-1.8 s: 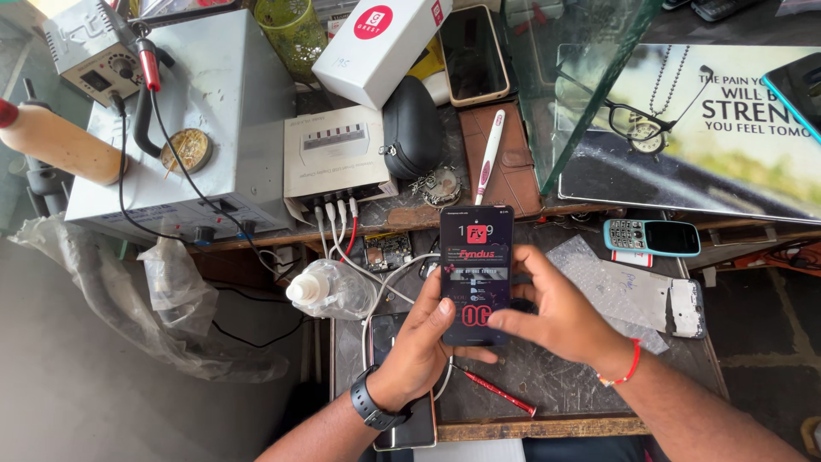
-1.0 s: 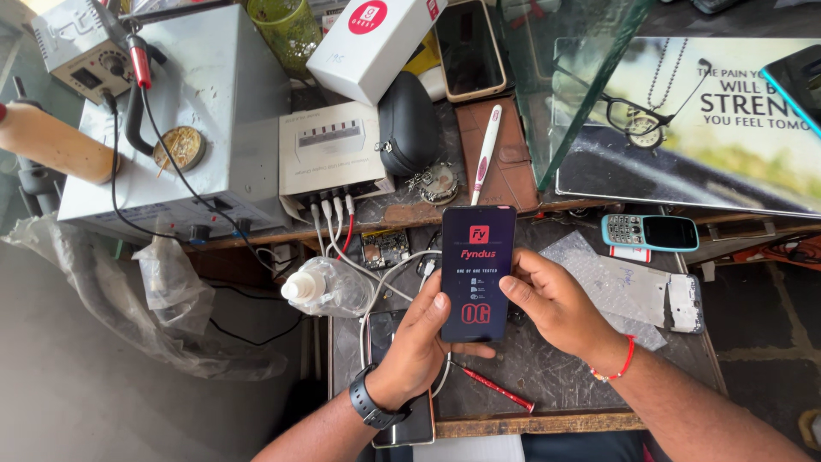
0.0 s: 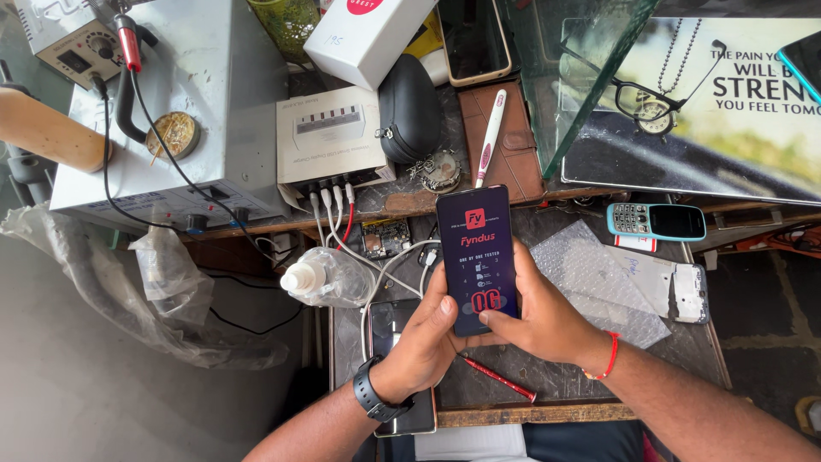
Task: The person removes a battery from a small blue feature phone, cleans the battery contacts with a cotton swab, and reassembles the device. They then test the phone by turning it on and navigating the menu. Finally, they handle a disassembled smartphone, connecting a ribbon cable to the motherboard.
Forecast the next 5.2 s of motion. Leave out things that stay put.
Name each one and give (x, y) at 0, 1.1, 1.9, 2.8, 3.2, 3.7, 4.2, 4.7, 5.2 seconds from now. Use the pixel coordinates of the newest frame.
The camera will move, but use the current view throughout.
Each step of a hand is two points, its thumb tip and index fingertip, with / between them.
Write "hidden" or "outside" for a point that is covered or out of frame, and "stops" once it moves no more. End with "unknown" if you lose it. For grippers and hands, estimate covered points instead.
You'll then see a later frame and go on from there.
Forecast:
left hand: (449, 294)/(475, 254) (463, 293)/(475, 262) (466, 302)/(480, 269) (463, 322)/(476, 264) stops
right hand: (483, 316)/(489, 228) (495, 308)/(486, 252) (502, 301)/(492, 250) (498, 313)/(491, 237) (500, 323)/(495, 232) (515, 274)/(486, 261) (517, 275)/(490, 262) (493, 326)/(484, 247) (493, 303)/(494, 250)

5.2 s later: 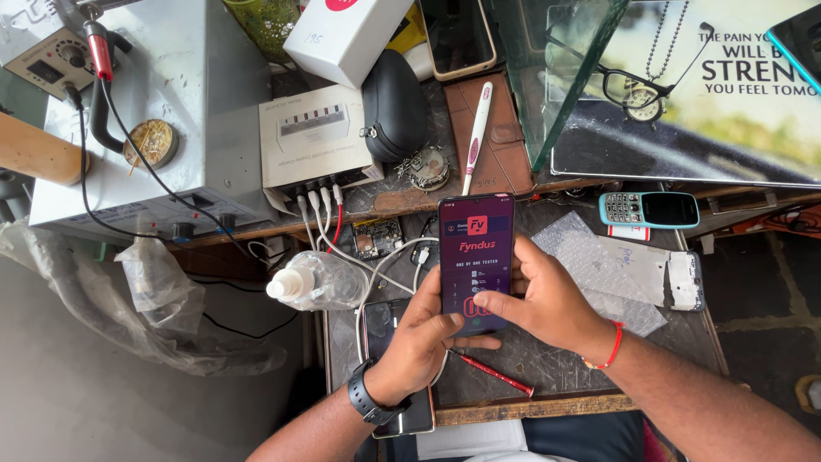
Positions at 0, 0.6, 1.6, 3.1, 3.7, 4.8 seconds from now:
smartphone with printed screen film and open back: (476, 263) (494, 278) (476, 268) (471, 265) stops
left hand: (458, 319)/(469, 258) (469, 326)/(483, 270) (454, 319)/(467, 260) (452, 311)/(459, 257) (453, 315)/(465, 260) (444, 309)/(461, 258)
right hand: (482, 298)/(480, 244) (522, 254)/(505, 233) (486, 324)/(468, 279) (483, 314)/(469, 259) (497, 288)/(473, 259) (492, 301)/(468, 267)

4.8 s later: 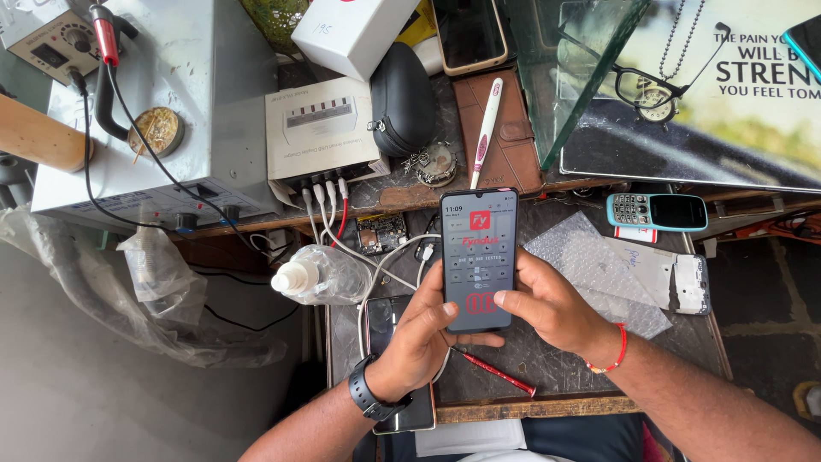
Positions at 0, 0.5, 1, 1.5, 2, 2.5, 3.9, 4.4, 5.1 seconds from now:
right hand: (501, 297)/(476, 263) (481, 301)/(478, 265) (506, 285)/(484, 268) (506, 283)/(485, 273) (506, 282)/(484, 274) (491, 285)/(475, 271) (509, 291)/(482, 273) (495, 295)/(476, 271) (493, 300)/(473, 266)

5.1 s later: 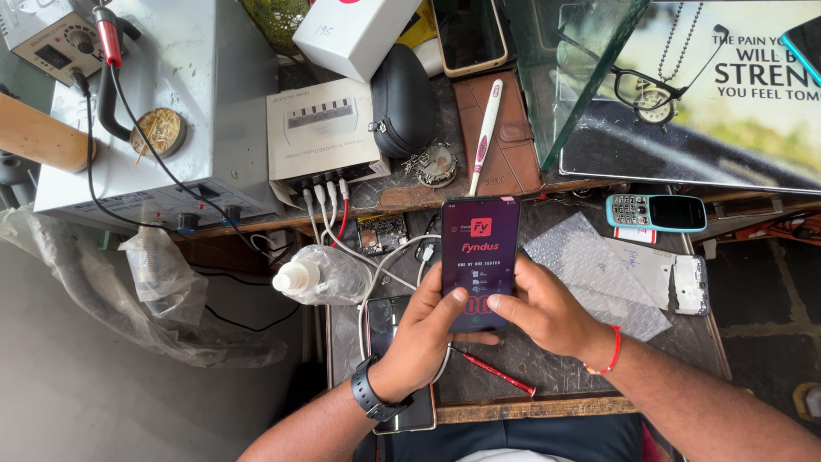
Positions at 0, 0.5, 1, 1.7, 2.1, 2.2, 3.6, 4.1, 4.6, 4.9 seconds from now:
left hand: (463, 291)/(472, 257) (460, 297)/(473, 260) (467, 308)/(477, 263) (461, 305)/(473, 260) (467, 312)/(474, 257) (478, 315)/(474, 259) (453, 285)/(473, 265) (466, 301)/(476, 264) stops

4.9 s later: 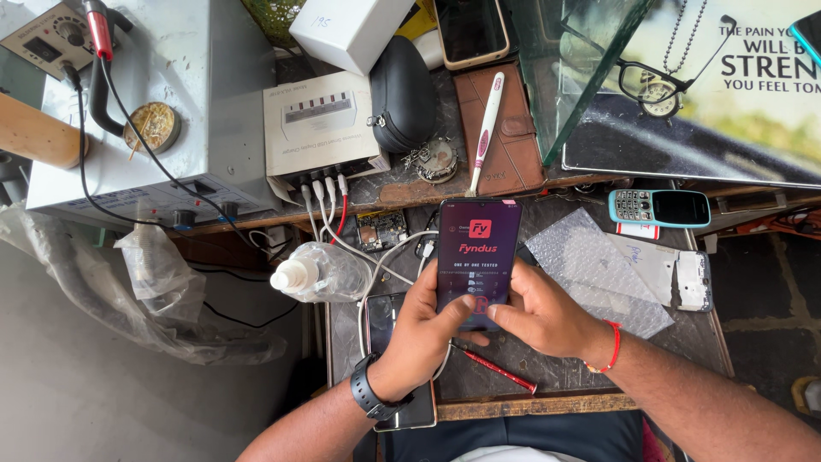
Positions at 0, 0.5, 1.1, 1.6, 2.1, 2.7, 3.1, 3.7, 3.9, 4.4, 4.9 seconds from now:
left hand: (470, 296)/(473, 261) (456, 293)/(472, 261) (475, 302)/(475, 262) (471, 310)/(471, 257) (464, 306)/(475, 257) (467, 307)/(473, 258) (462, 301)/(475, 259) (454, 295)/(462, 245) (451, 296)/(462, 249) (446, 294)/(465, 247) (451, 285)/(458, 247)
right hand: (492, 311)/(471, 270) (494, 311)/(474, 267) (492, 313)/(473, 265) (491, 313)/(473, 262) (502, 284)/(478, 281) (513, 276)/(483, 271) (501, 277)/(478, 281) (473, 322)/(472, 248) (484, 288)/(467, 253) (482, 284)/(469, 250) (522, 243)/(484, 245)

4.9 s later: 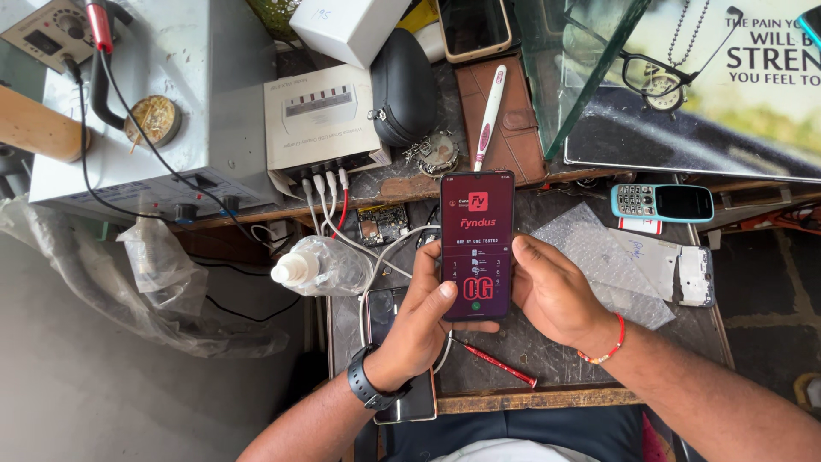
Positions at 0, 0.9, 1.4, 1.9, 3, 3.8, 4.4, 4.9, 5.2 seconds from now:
smartphone with printed screen film and open back: (477, 245) (476, 245) (509, 255) (511, 264) (510, 268) stops
left hand: (451, 279)/(459, 243) (465, 285)/(459, 242) (512, 369)/(502, 275) (498, 332)/(501, 298) (505, 336)/(507, 296) (510, 338)/(509, 300) (514, 343)/(517, 308) (483, 332)/(483, 290) (504, 342)/(463, 280)
right hand: (522, 238)/(485, 240) (513, 254)/(482, 226) (519, 287)/(467, 253) (545, 285)/(475, 253) (568, 246)/(477, 245) (565, 245)/(475, 248) (562, 250)/(472, 253) (568, 243)/(476, 240) (573, 242)/(470, 251)

